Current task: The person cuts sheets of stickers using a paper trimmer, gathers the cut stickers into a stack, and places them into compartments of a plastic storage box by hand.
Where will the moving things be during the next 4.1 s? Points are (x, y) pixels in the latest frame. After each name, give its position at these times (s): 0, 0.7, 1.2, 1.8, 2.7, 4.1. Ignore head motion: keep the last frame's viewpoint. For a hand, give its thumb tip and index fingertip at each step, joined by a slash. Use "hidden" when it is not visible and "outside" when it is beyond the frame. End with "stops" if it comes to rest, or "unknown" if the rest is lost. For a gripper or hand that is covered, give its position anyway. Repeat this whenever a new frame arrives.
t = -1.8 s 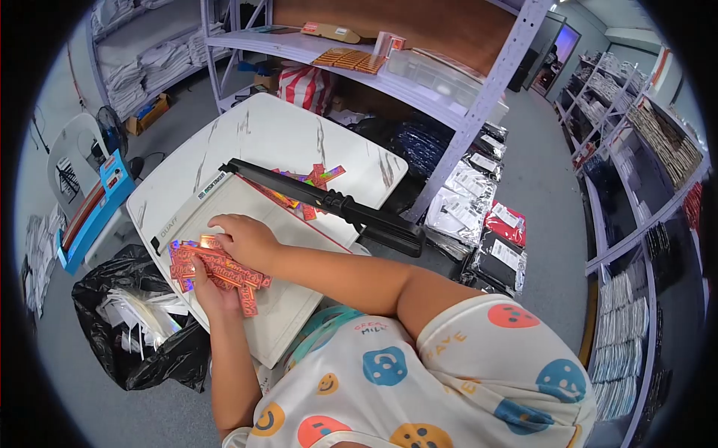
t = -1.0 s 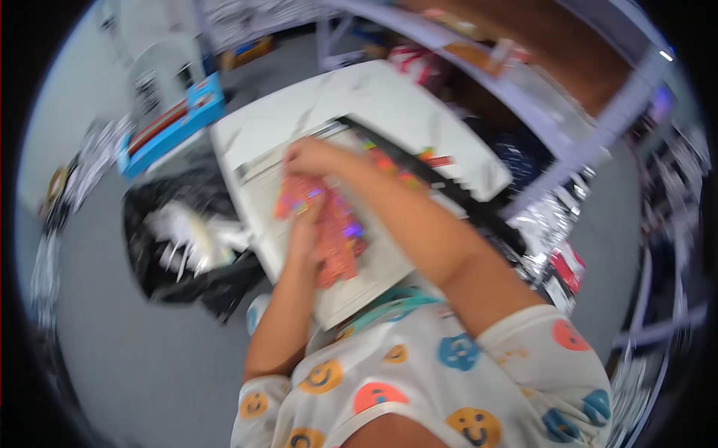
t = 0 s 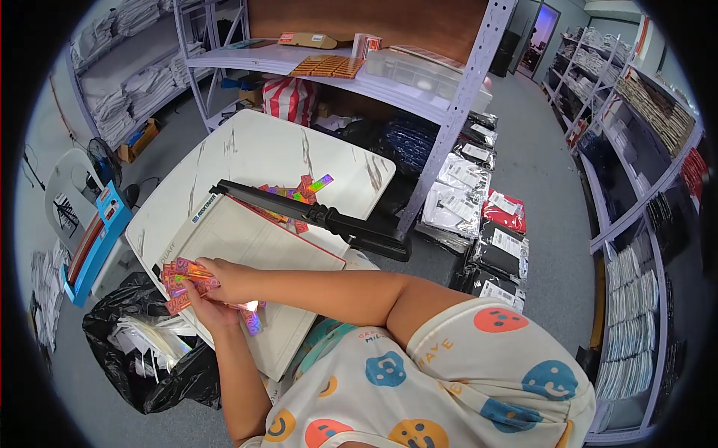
stack of red holographic stickers: (202, 289) (208, 281) (222, 297) (220, 295) (233, 274) (209, 268)
left hand: (183, 283)/(195, 264) (210, 290)/(190, 272) (233, 309)/(206, 275) (228, 299)/(214, 278) (231, 291)/(211, 268) (223, 282)/(206, 266)
right hand: (211, 298)/(201, 264) (237, 282)/(215, 265) (247, 288)/(222, 278) (237, 287)/(216, 283) (251, 255)/(244, 217) (218, 257)/(213, 223)

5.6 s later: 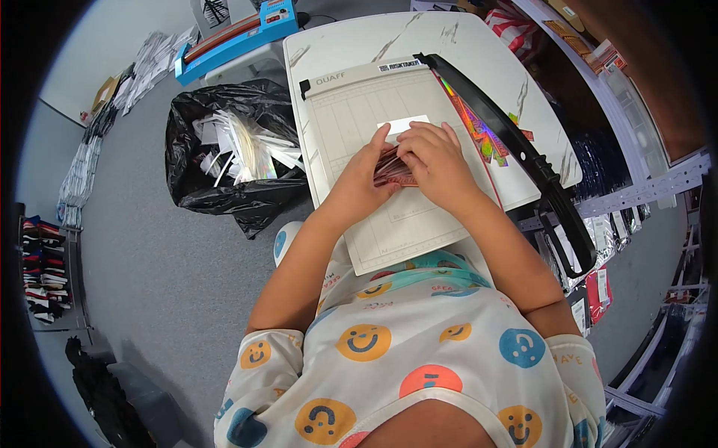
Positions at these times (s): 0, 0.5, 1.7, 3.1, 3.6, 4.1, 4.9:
stack of red holographic stickers: (393, 168) (405, 168) (404, 163) (376, 165) (415, 184) (410, 180) (422, 183)
single white-backed sticker: (404, 124) (404, 124) (404, 124) (444, 235) hidden hidden hidden
left hand: (394, 183)/(384, 124) (394, 183)/(389, 129) (398, 181)/(402, 127) (366, 185)/(361, 135) (404, 210)/(409, 153) (400, 198)/(413, 148) (406, 200)/(417, 163)
right hand: (408, 156)/(405, 150) (415, 146)/(411, 145) (413, 168)/(419, 138) (459, 245)/(454, 218) (443, 197)/(443, 175) (424, 202)/(418, 160) (470, 207)/(460, 174)

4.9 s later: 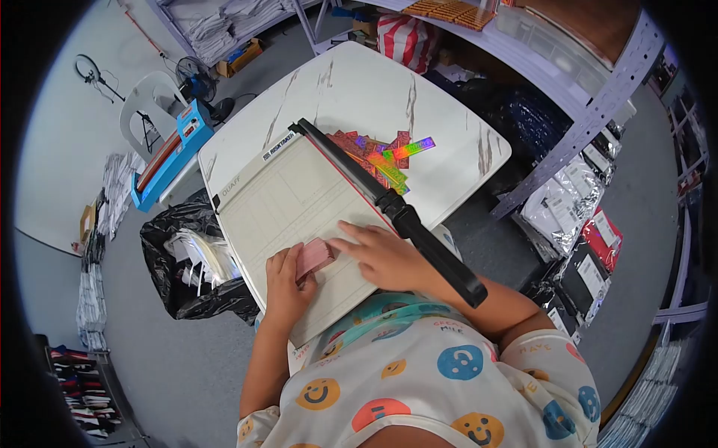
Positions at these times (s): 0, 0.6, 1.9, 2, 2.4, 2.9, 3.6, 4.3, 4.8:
stack of red holographic stickers: (313, 258) (277, 228) (230, 194) (224, 196) (241, 193) (488, 265) (269, 265) (175, 403) (190, 387)
clear plastic compartment box: (555, 54) (555, 54) (563, 55) (574, 63) (628, 119) (674, 232) (535, 172) (253, 307) (243, 336)
left hand: (307, 277)/(299, 244) (272, 241)/(277, 226) (223, 203)/(230, 193) (217, 204)/(223, 197) (226, 211)/(239, 183) (468, 301)/(490, 235) (253, 295)/(271, 233) (181, 414)/(166, 389) (194, 399)/(184, 374)
right hand: (364, 261)/(336, 239) (491, 179)/(483, 162) (631, 101)/(622, 104) (638, 109)/(630, 111) (675, 176)/(668, 175) (674, 331)/(672, 318) (660, 326)/(648, 299) (346, 314)/(333, 281) (351, 329)/(326, 297)

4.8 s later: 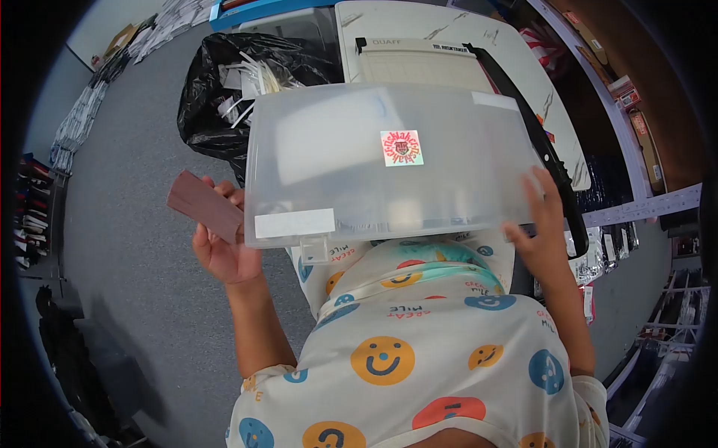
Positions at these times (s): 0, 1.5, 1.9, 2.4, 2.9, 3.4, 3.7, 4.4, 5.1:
stack of red holographic stickers: (208, 207) (227, 200) (225, 201) (224, 204) (226, 206) (248, 116) (305, 94) (362, 140) (358, 131)
clear plastic compartment box: (390, 162) (375, 146) (348, 142) (315, 156) (314, 159) (315, 153) (315, 153) (335, 151) (302, 146)
stack of square holographic stickers: hidden (298, 134) (288, 137) (292, 135) (300, 131) (313, 129) stops
white backing paper sheet: hidden (395, 35) (396, 61) stops
left hand: (203, 230)/(210, 182) (218, 225)/(233, 172) (220, 227)/(233, 173) (218, 231)/(233, 175) (220, 232)/(235, 177) (249, 146)/(240, 104) (314, 114)/(302, 75) (279, 145)/(277, 119) (266, 147)/(274, 121)
right hand: (508, 220)/(522, 176) (434, 23)/(423, 8) (313, 156)/(303, 148) (308, 151)/(296, 142) (308, 147)/(307, 127) (254, 133)/(250, 68) (306, 95)/(319, 54) (355, 130)/(360, 133) (347, 125)/(346, 130)

